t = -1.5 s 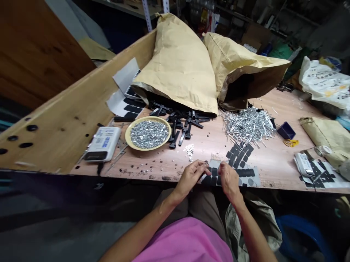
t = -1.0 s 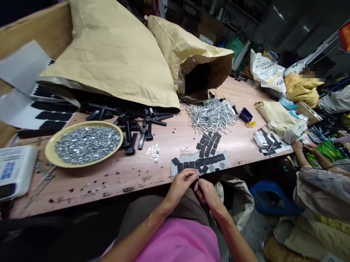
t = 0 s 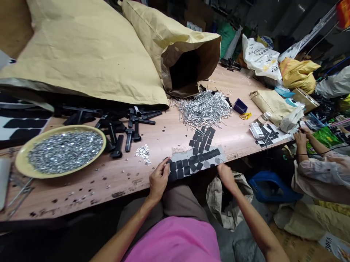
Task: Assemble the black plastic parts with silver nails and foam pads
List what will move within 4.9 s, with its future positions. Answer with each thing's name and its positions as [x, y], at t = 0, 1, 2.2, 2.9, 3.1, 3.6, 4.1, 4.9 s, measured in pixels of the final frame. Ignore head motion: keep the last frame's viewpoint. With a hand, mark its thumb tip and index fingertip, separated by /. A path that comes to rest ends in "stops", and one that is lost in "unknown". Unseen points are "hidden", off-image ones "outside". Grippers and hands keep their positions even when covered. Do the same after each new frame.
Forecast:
bunch of black plastic parts: hidden hidden [134, 119] [135, 124] [144, 122] [128, 125] [151, 128] [168, 135]
left hand: [167, 164]/[169, 158] [158, 149]/[163, 144] [140, 114]/[146, 113] [146, 117]/[146, 117] [145, 116]/[149, 118] [140, 119]/[140, 119] [164, 130]/[164, 127] [178, 138]/[175, 133]

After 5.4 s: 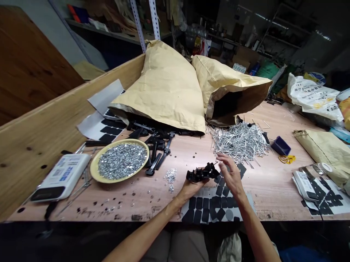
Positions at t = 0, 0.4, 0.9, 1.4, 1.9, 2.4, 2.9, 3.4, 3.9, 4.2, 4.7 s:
bunch of black plastic parts: [202, 173] [195, 168] [198, 163] [196, 163] [198, 164] [205, 165] [204, 166] [194, 162] [201, 163] [207, 166] [209, 167]
silver nail: hidden hidden hidden hidden hidden hidden hidden hidden [249, 160] [218, 163] hidden
left hand: [208, 179]/[204, 167] [208, 173]/[203, 162] [205, 170]/[205, 165] [207, 169]/[207, 167] [205, 167]/[204, 162] [209, 171]/[209, 166] [209, 171]/[210, 167] [202, 167]/[202, 162] [203, 168]/[204, 165] [206, 172]/[207, 169] [208, 173]/[208, 170]
right hand: [221, 160]/[218, 158] [220, 159]/[219, 160] [228, 157]/[225, 159] [226, 157]/[225, 157] [228, 161]/[227, 163] [218, 156]/[222, 153] [216, 160]/[216, 159] [239, 160]/[241, 164] [245, 161]/[243, 159] [225, 163]/[217, 161] [220, 158]/[213, 159]

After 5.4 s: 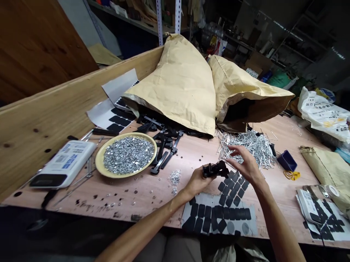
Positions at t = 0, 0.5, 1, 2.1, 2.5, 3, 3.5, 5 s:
bunch of black plastic parts: [215, 170] [204, 156] [217, 167] [220, 171] [226, 172] [219, 159] [204, 160] [199, 169]
left hand: [217, 175]/[218, 169] [213, 164]/[213, 161] [218, 175]/[218, 171] [229, 189]/[226, 190] [227, 183]/[227, 172] [228, 165]/[224, 154] [206, 151]/[205, 162] [165, 191]/[169, 185]
right hand: [225, 156]/[223, 149] [219, 148]/[219, 149] [237, 152]/[237, 146] [238, 186]/[232, 176] [224, 170]/[218, 171] [214, 165]/[212, 157] [204, 161]/[203, 157] [182, 175]/[179, 176]

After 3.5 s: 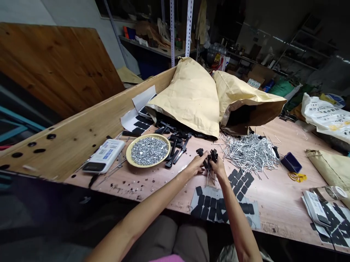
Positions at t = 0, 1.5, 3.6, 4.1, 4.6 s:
bunch of black plastic parts: [209, 158] [205, 166] stops
left hand: [210, 148]/[209, 159] [177, 179]/[179, 176] unknown
right hand: [209, 159]/[208, 156] [190, 170]/[187, 172] [216, 241]/[214, 229] [218, 241]/[216, 230] [206, 244]/[206, 240]

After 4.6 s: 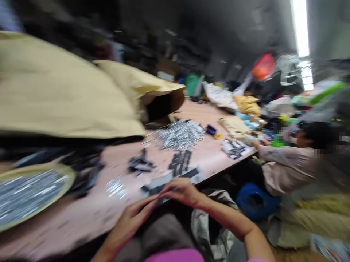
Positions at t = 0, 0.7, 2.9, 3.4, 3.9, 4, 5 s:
left hand: [157, 202]/[163, 199] [115, 204]/[134, 203] unknown
right hand: [159, 198]/[158, 198] [121, 200]/[122, 203] [134, 192]/[141, 194] [135, 190]/[140, 193] [141, 186]/[142, 189] [141, 186]/[141, 189] [146, 180]/[147, 177]

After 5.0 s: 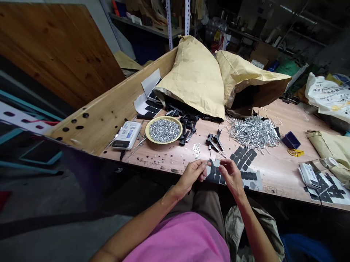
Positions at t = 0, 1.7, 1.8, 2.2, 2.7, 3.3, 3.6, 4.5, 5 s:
black plastic part with nail: hidden hidden hidden hidden hidden hidden hidden [245, 186] [227, 169]
left hand: [210, 163]/[212, 165] [197, 165]/[200, 160] [197, 166]/[200, 161] [196, 166]/[199, 161] [196, 166]/[198, 161] [198, 167]/[201, 164] [201, 168]/[203, 166] [234, 170]/[236, 166] [215, 157]/[218, 156]
right hand: [218, 166]/[218, 163] [241, 193]/[243, 191] [242, 194]/[244, 191] [248, 199]/[249, 197] [264, 198]/[267, 195] [275, 204]/[274, 205] [295, 192]/[293, 190] [234, 173]/[238, 175] [215, 159]/[218, 158]

